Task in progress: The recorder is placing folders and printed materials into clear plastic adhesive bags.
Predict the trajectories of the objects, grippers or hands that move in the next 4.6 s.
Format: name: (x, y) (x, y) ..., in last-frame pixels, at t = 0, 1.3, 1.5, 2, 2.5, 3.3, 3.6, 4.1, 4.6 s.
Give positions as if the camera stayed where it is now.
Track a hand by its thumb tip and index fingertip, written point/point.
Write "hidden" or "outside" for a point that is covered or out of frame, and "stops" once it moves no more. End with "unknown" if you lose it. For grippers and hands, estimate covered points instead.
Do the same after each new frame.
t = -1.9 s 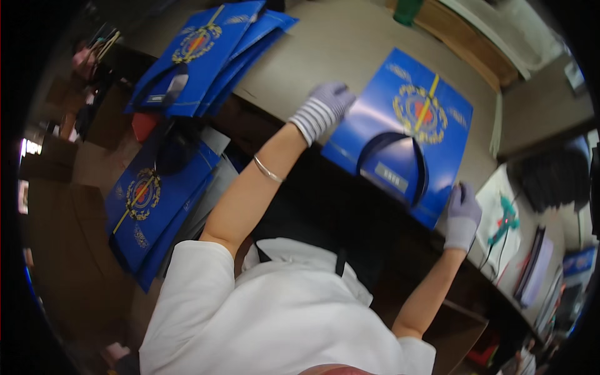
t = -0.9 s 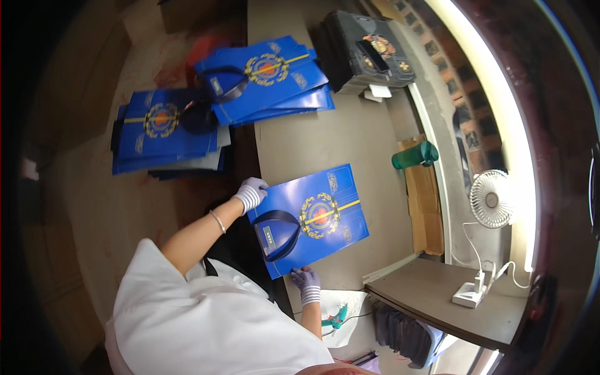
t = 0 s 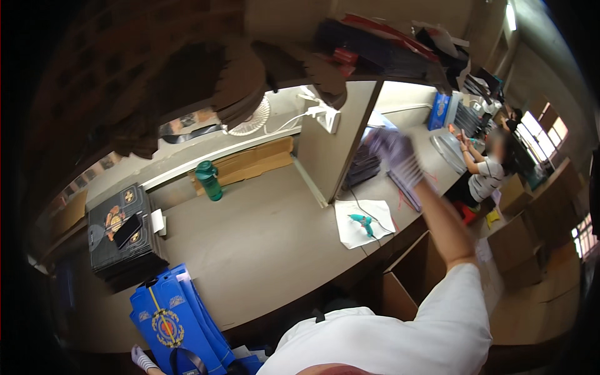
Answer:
stack of clear plastic bags with red-orange edges: (384, 39) (422, 55) (410, 66) (411, 153) (298, 264) (264, 287) (263, 287) (263, 285) (259, 283)
left hand: (139, 335)/(139, 332) (422, 71)/(419, 66) (405, 69)/(399, 63) (373, 195)/(372, 187) (284, 292)/(280, 287) (263, 305)/(268, 297) (269, 303)/(271, 297) (265, 302)/(270, 298) (270, 293)/(275, 289)
right hand: (369, 141)/(372, 141) (445, 89)/(441, 80) (460, 100)/(457, 93) (431, 159)/(423, 150) (335, 217)/(331, 209) (282, 307)/(270, 283) (282, 297)/(270, 282) (285, 292)/(274, 281) (281, 292)/(274, 280)

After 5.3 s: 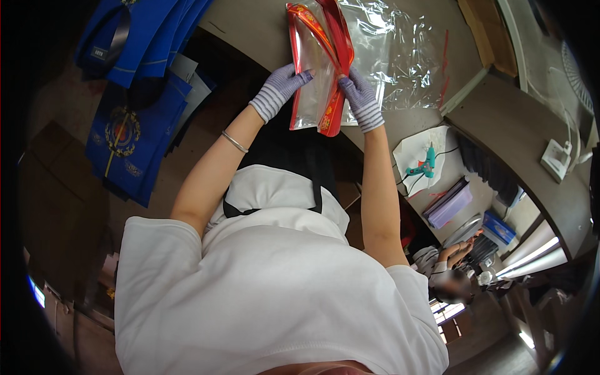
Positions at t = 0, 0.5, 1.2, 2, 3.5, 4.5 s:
stack of clear plastic bags with red-orange edges: (337, 64) (338, 64) (327, 66) (343, 63) (362, 54) (395, 55)
left hand: (313, 74)/(311, 71) (308, 67)/(310, 70) (298, 70)/(299, 68) (332, 82)/(323, 80) (229, 69)/(231, 58) (384, 143)/(399, 139)
right hand: (340, 78)/(340, 67) (342, 76)/(342, 68) (369, 92)/(378, 82) (525, 42)/(527, 36) (455, 19)/(467, 20) (405, 163)/(408, 166)

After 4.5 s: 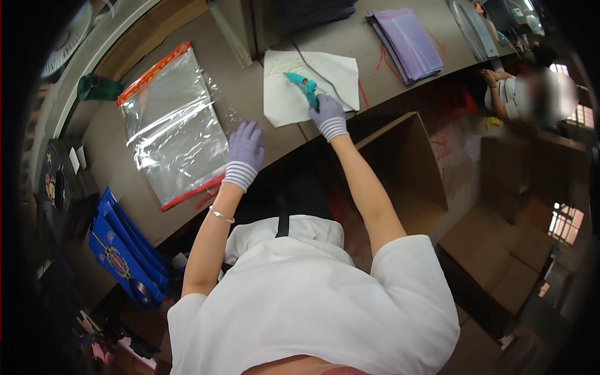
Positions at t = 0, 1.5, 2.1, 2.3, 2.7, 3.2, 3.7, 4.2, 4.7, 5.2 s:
blue shirt-shaped paper folder: (117, 262) (117, 262) (117, 262) (117, 262) (117, 262) (123, 267) (125, 227) (256, 151) (281, 199) (282, 222)
clear plastic adhesive bag: hidden hidden hidden hidden hidden hidden hidden (194, 141) (187, 133) (160, 155)
stack of purple trouser-print sheets: (406, 45) (407, 47) (419, 83) (416, 108) (326, 122) (322, 100) stops
teal glue gun: (304, 87) (320, 45) stops
left hand: (259, 146)/(259, 128) (402, 56)/(390, 64) (400, 89)/(396, 73) (393, 123)/(387, 92) (306, 155)/(293, 135) (144, 248)/(134, 248) (125, 292)/(117, 286) (215, 180)/(213, 167) (202, 145)/(205, 149) (160, 161)/(157, 156)
right hand: (312, 107)/(320, 102) (425, 66)/(428, 64) (418, 116)/(416, 114) (417, 151)/(415, 142) (360, 151)/(365, 132) (371, 101)/(375, 88) (223, 186)/(202, 190) (340, 176)/(348, 164) (361, 246)/(365, 234) (359, 243)/(361, 227)

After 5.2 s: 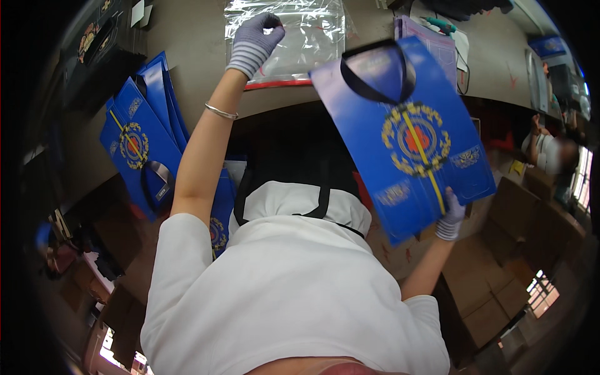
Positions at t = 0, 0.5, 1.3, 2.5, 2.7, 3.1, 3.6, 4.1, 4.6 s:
blue shirt-shaped paper folder: (406, 136) (332, 140) (341, 126) (321, 95) (322, 93) (329, 96) (329, 105) (319, 96) (300, 80)
clear plastic adhesive bag: (286, 23) (269, 38) (278, 31) (307, 20) (313, 19) (326, 33) (328, 45) (317, 82) (296, 71)
left hand: (284, 28)/(279, 23) (280, 59)/(277, 55) (238, 90)/(236, 88) (278, 53)/(266, 57) (278, 50)/(273, 52) (274, 62)/(271, 62) (273, 83)/(273, 78) (273, 171)/(274, 169) (269, 112)/(271, 115)
right hand: (445, 188)/(445, 177) (390, 167)/(389, 153) (386, 161)/(384, 155) (380, 55)/(383, 55) (377, 54)/(379, 53) (380, 74)/(380, 73) (384, 84)/(382, 82) (362, 175)/(361, 173) (368, 103)/(371, 109)

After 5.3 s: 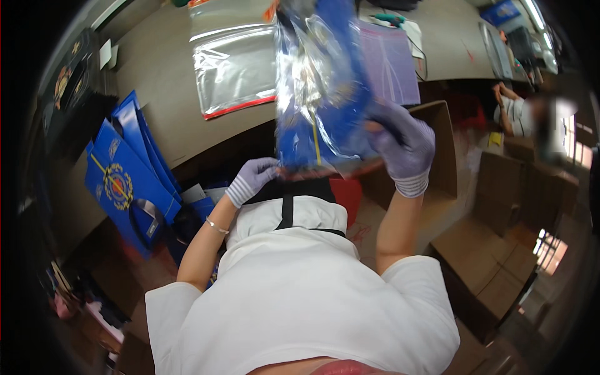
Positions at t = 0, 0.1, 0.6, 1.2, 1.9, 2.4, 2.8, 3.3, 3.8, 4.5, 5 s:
blue shirt-shaped paper folder: (321, 89) (291, 43) (281, 52) (282, 41) (283, 81) (283, 87) (275, 85) (271, 59) (272, 51) (476, 73) (429, 45)
clear plastic adhesive bag: (319, 84) (289, 41) (280, 52) (281, 44) (283, 82) (284, 89) (275, 85) (270, 58) (272, 49) (474, 67) (427, 40)
purple trouser-print sheet: hidden hidden (388, 66) (341, 115) (273, 69) (275, 76) (267, 72) (266, 49) (264, 45) hidden hidden
left hand: (279, 170)/(281, 169) (284, 159)/(286, 157) (295, 104)/(294, 98) (293, 78)/(293, 75) (244, 140)/(252, 143) (247, 140)/(251, 142) (242, 133)/(253, 133) (202, 118)/(215, 105) (202, 116)/(217, 104) (222, 111)/(230, 106) (133, 153)/(116, 157)
right hand: (362, 123)/(363, 103) (309, 105)/(303, 89) (392, 104)/(382, 114) (344, 166)/(341, 166) (275, 139)/(273, 132) (310, 134)/(312, 129) (366, 173)/(365, 165) (328, 77)/(328, 79) (318, 68)/(325, 65) (492, 87)/(493, 77) (417, 53)/(413, 45)

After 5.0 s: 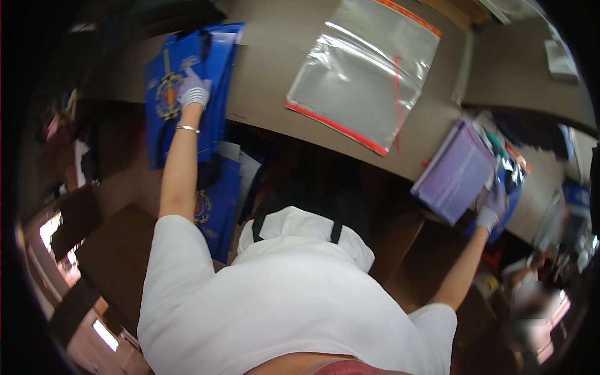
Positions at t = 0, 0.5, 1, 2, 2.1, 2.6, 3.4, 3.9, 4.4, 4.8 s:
blue shirt-shaped paper folder: (504, 195) (490, 237) stops
blue shirt-shaped paper folder: (172, 98) (360, 126) (401, 129) (429, 226) (413, 226) (411, 223) (385, 198) (384, 203) (377, 207) (378, 206)
clear plastic adhesive bag: (506, 189) (492, 234) stops
clear plastic adhesive bag: hidden hidden (343, 70) (369, 87) (371, 82) (377, 73) (379, 94) (375, 97) (377, 94) (379, 100)
left hand: (205, 78)/(188, 70) (334, 180)/(325, 177) (300, 83)/(293, 72) (353, 115)/(353, 116) (357, 110)/(354, 112) (355, 83)/(350, 76) (324, 121)/(322, 113) (323, 122)/(320, 115) (325, 123)/(317, 116) (342, 144)/(339, 120)
right hand: (490, 191)/(493, 181) (495, 251)/(464, 185) (398, 196)/(391, 198) (395, 276)/(403, 274) (378, 278)/(386, 276) (394, 283)/(399, 276) (382, 257)/(390, 245) (375, 261)/(384, 250) (370, 263)/(379, 253) (370, 261)/(377, 253)

